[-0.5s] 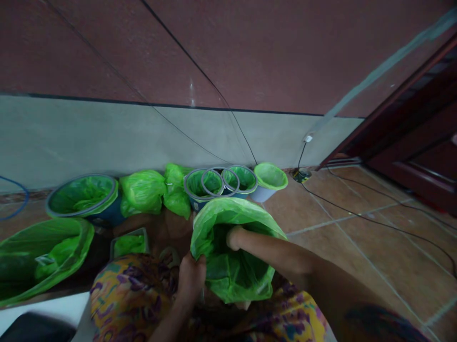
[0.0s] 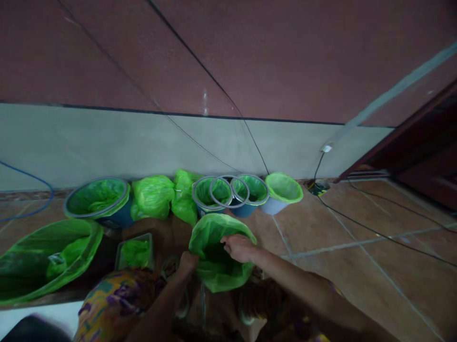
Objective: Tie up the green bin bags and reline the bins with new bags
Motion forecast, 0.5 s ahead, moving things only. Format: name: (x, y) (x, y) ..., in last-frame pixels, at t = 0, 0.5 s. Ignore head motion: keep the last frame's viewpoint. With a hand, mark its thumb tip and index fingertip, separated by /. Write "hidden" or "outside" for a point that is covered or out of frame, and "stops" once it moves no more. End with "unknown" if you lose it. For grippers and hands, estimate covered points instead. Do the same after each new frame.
green bin liner: (221, 253) (212, 247)
dark blue round bin: (221, 256) (212, 250)
left hand: (198, 258)/(201, 259) (195, 222)/(190, 218)
right hand: (228, 246)/(223, 243) (236, 225)/(233, 228)

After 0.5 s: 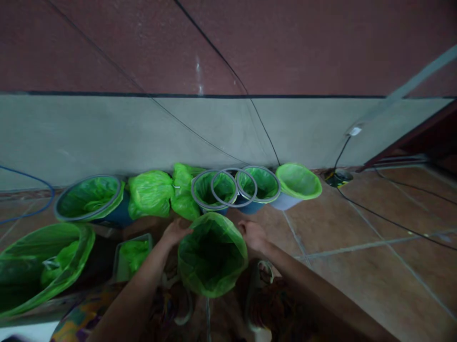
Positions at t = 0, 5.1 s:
dark blue round bin: (213, 258) (210, 241)
left hand: (193, 225)/(188, 220) (201, 223)/(198, 210)

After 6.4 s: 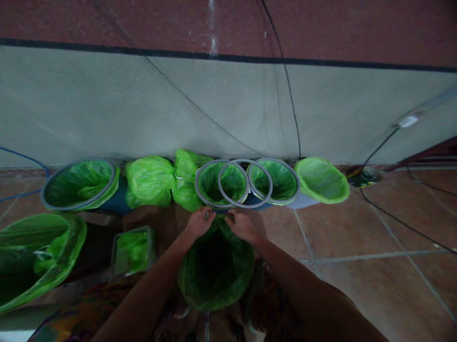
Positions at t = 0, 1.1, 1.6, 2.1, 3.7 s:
green bin liner: (216, 263) (216, 255) (217, 255) (215, 256) (211, 251)
left hand: (212, 215)/(213, 215) (203, 209)/(201, 203) (208, 216)/(207, 216) (202, 228)/(203, 211) (192, 213)/(189, 203)

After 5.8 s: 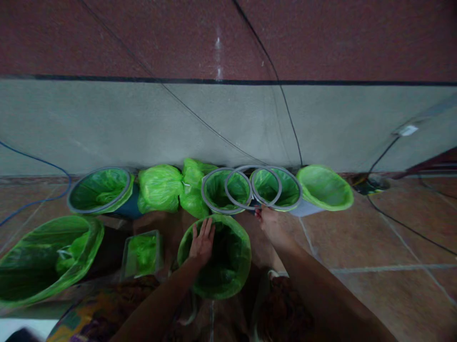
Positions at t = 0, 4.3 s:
grey bin rim ring: (253, 187) (213, 258)
left hand: (209, 241)/(216, 228) (187, 247)/(185, 245)
right hand: (262, 204)/(261, 205) (239, 244)/(240, 242)

